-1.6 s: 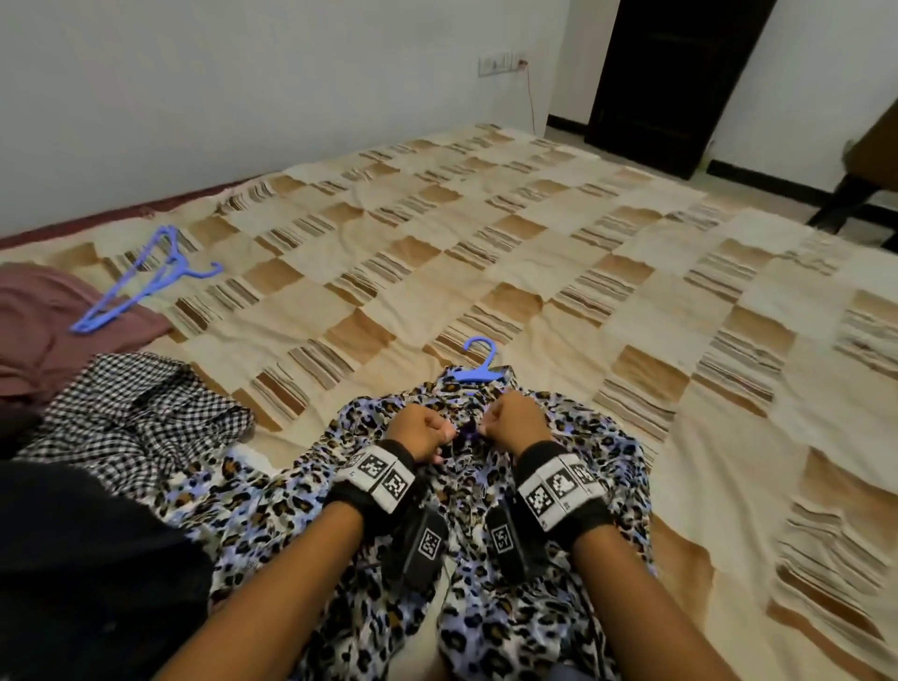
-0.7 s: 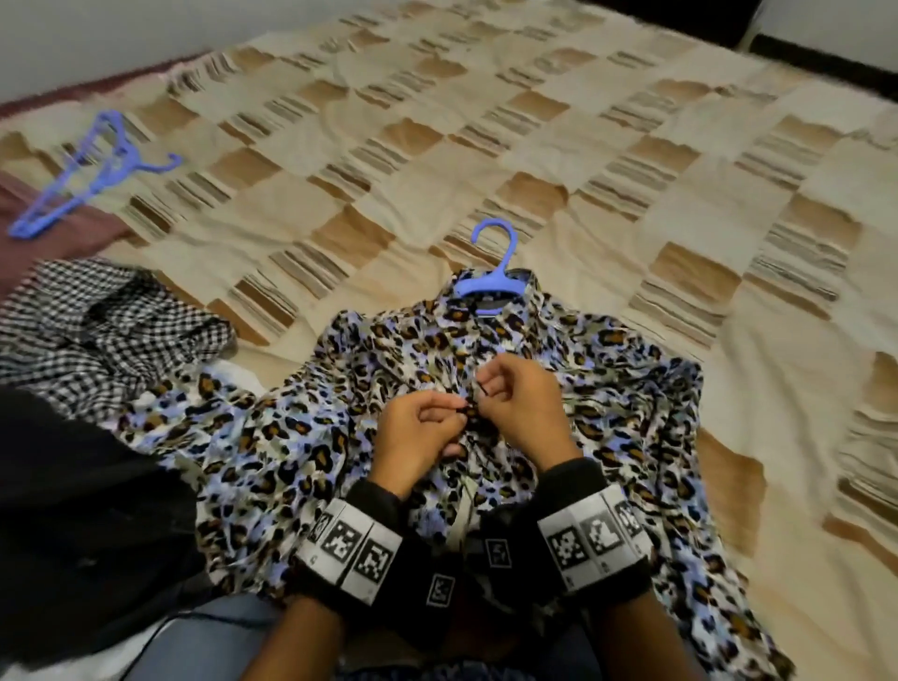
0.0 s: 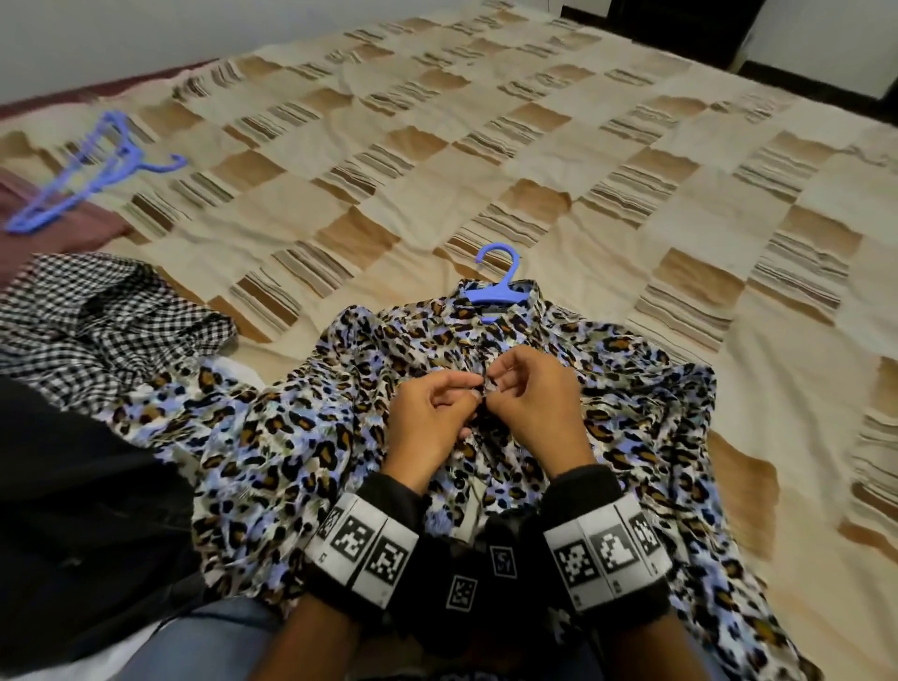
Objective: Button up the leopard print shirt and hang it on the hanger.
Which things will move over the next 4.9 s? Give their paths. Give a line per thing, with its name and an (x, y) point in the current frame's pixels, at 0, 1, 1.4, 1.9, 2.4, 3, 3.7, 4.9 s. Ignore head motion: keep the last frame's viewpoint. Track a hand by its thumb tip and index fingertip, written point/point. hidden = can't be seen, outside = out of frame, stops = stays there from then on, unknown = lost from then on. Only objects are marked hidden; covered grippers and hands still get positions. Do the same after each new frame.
left hand: (474, 391)/(485, 381) (460, 384)/(466, 374) (464, 382)/(468, 373) (463, 386)/(469, 376) (469, 389)/(474, 375) (462, 373)/(464, 372) (472, 384)/(473, 385) (456, 466)/(458, 443)
right hand: (493, 395)/(486, 380) (494, 381)/(488, 362) (487, 390)/(482, 373) (496, 366)/(488, 362) (475, 397)/(494, 360) (462, 403)/(481, 356) (478, 400)/(470, 377) (525, 425)/(518, 425)

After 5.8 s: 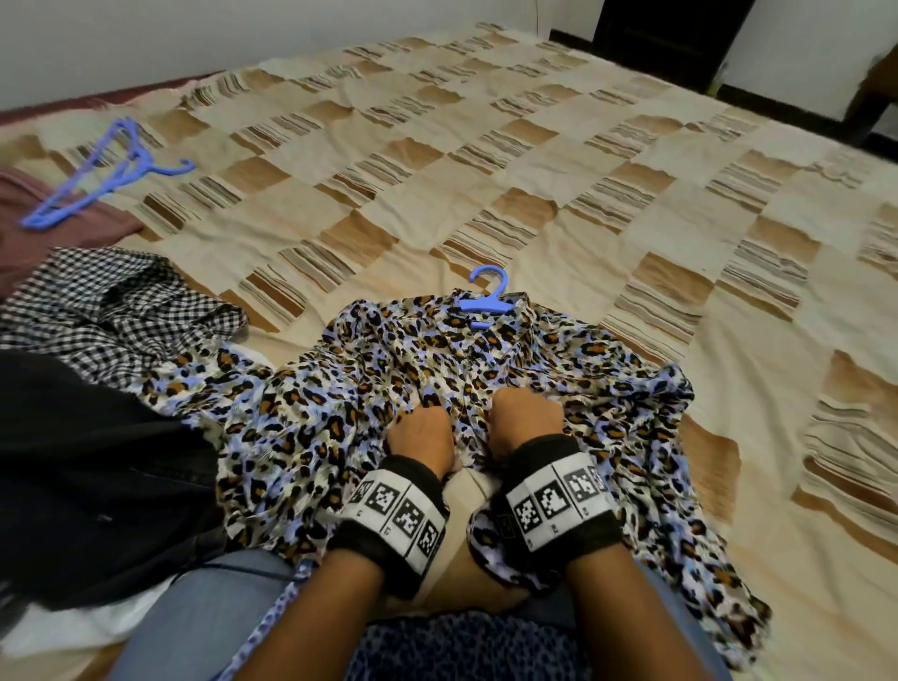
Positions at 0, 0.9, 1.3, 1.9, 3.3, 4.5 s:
left hand: (448, 443)/(443, 437) (456, 418)/(460, 411) (455, 421)/(458, 413) (448, 415)/(449, 410) (455, 399)/(459, 390) (426, 464)/(444, 461)
right hand: (496, 424)/(495, 414) (473, 406)/(471, 392) (464, 420)/(463, 406) (464, 411)/(462, 398) (468, 397)/(493, 375) (469, 454)/(465, 454)

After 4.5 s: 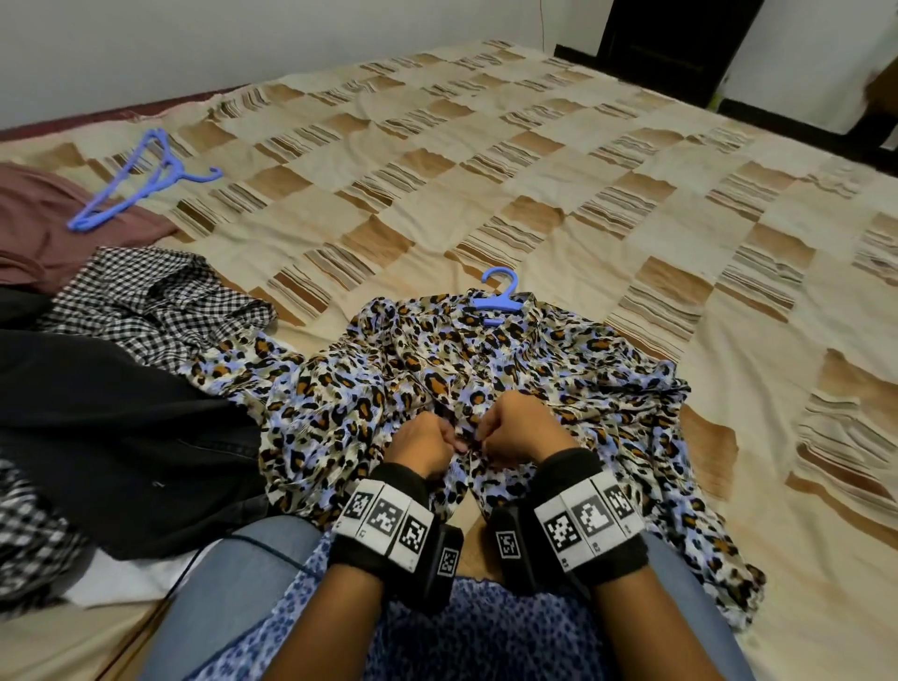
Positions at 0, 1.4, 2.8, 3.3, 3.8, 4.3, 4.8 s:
left hand: (444, 446)/(460, 444) (468, 417)/(459, 419) (453, 410)/(455, 400) (452, 411)/(451, 402) (448, 401)/(447, 399) (451, 400)/(430, 367) (453, 415)/(443, 365)
right hand: (484, 436)/(480, 437) (499, 384)/(502, 394) (466, 410)/(471, 396) (468, 403)/(475, 388) (449, 419)/(461, 387) (456, 408)/(470, 386) (473, 406)/(486, 386)

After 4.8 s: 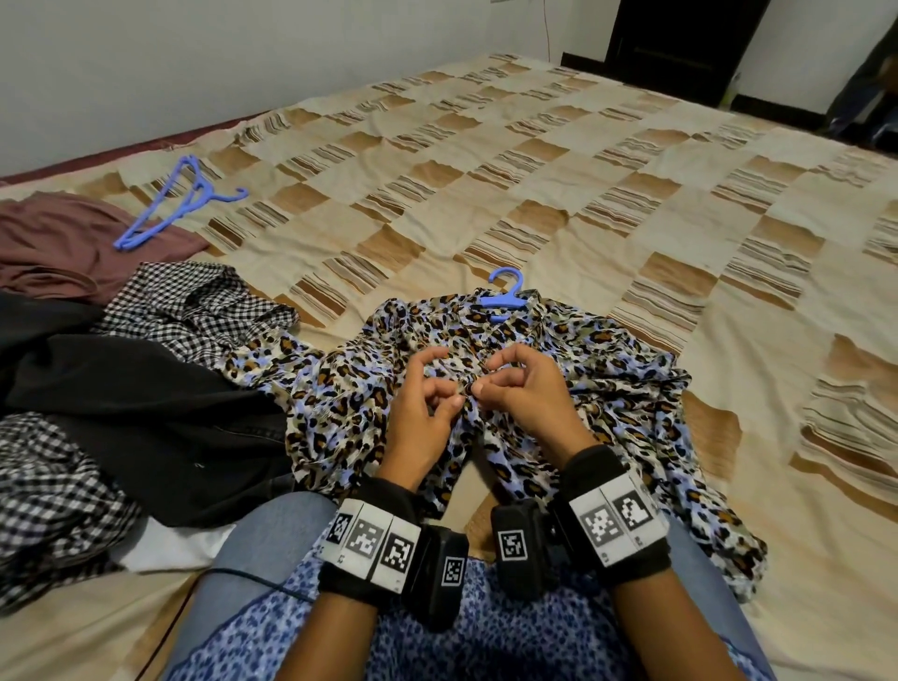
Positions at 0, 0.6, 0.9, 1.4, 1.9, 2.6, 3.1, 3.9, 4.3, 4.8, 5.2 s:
left hand: (459, 399)/(448, 353) (422, 405)/(425, 395) (432, 435)/(432, 427) (479, 453)/(460, 446) (444, 371)/(425, 369) (431, 397)/(437, 394) (432, 397)/(429, 398) (449, 398)/(449, 401) (448, 393)/(454, 388) (450, 394)/(458, 388) (436, 388)/(443, 383)
right hand: (476, 390)/(487, 371) (479, 393)/(483, 393) (460, 455)/(473, 447) (486, 388)/(494, 386) (527, 322)/(515, 311) (494, 409)/(505, 425) (483, 378)/(488, 403) (506, 393)/(500, 387) (488, 385)/(488, 375) (470, 393)/(474, 388) (486, 408)/(491, 423)

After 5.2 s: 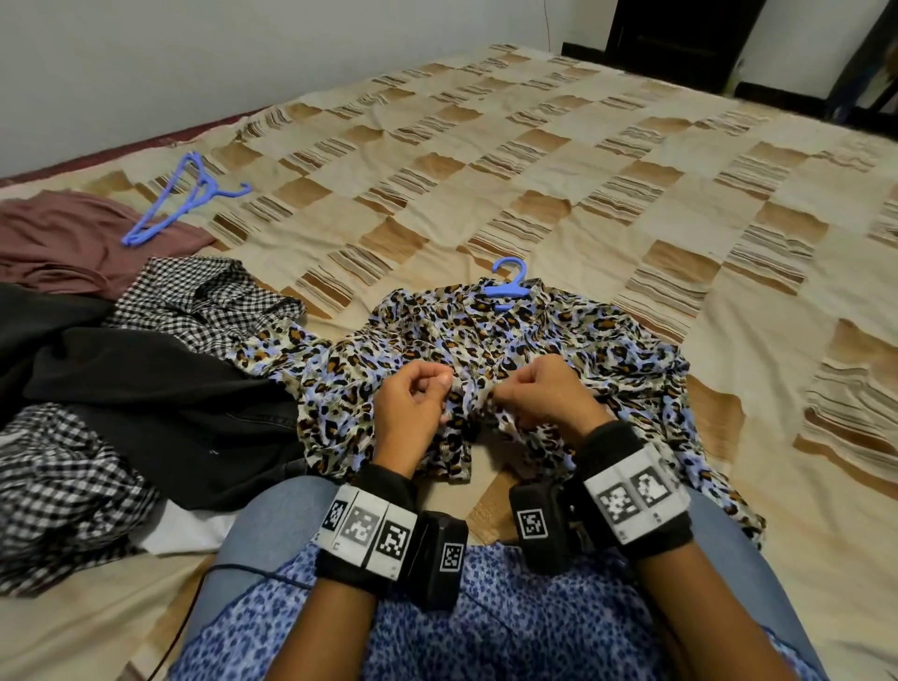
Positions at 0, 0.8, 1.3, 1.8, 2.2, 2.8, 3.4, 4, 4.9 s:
left hand: (443, 373)/(450, 368) (463, 384)/(470, 373) (460, 381)/(462, 373) (464, 385)/(465, 376) (465, 376)/(467, 374) (455, 372)/(450, 348) (460, 366)/(465, 351) (456, 395)/(432, 332) (430, 358)/(428, 346)
right hand: (493, 392)/(497, 407) (490, 367)/(487, 354) (474, 383)/(475, 363) (475, 387)/(481, 364) (469, 388)/(475, 358) (470, 376)/(470, 354) (472, 364)/(486, 355) (493, 372)/(497, 372) (465, 364)/(471, 390)

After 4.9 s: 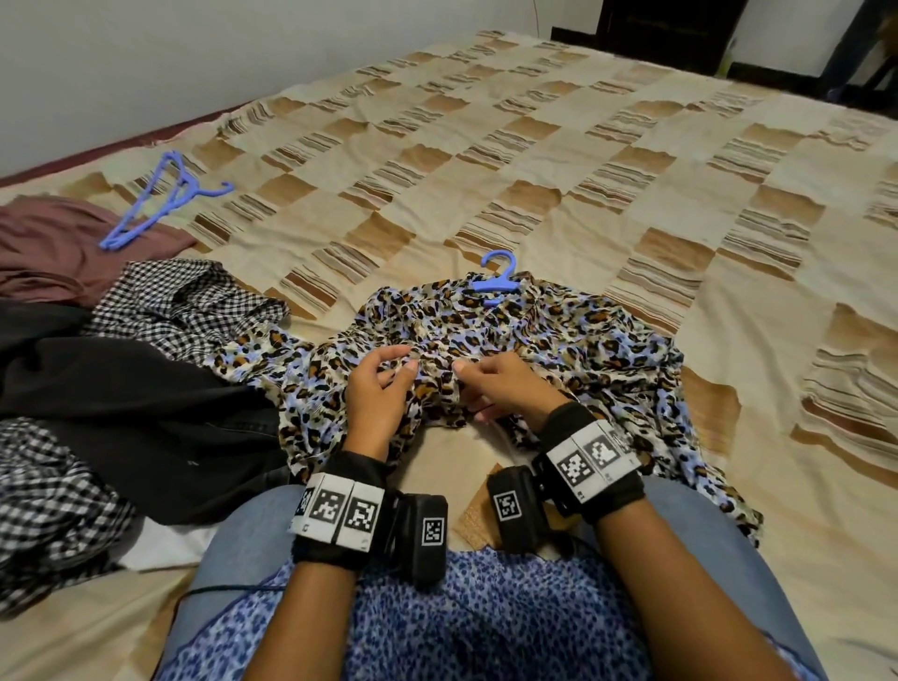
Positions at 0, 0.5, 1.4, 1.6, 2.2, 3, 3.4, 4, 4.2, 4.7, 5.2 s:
left hand: (414, 359)/(412, 347) (439, 356)/(430, 354) (451, 376)/(432, 376) (454, 385)/(432, 383) (455, 386)/(430, 384) (448, 384)/(442, 377) (455, 399)/(446, 391) (450, 382)/(447, 373) (451, 377)/(448, 368) (458, 376)/(464, 358) (456, 377)/(458, 363)
right hand: (450, 363)/(459, 390) (454, 360)/(447, 356) (487, 380)/(494, 383) (464, 390)/(471, 383) (477, 373)/(483, 352) (487, 381)/(484, 376) (496, 387)/(493, 383) (470, 370)/(465, 364) (481, 362)/(473, 351) (475, 359)/(474, 346) (470, 359)/(466, 349)

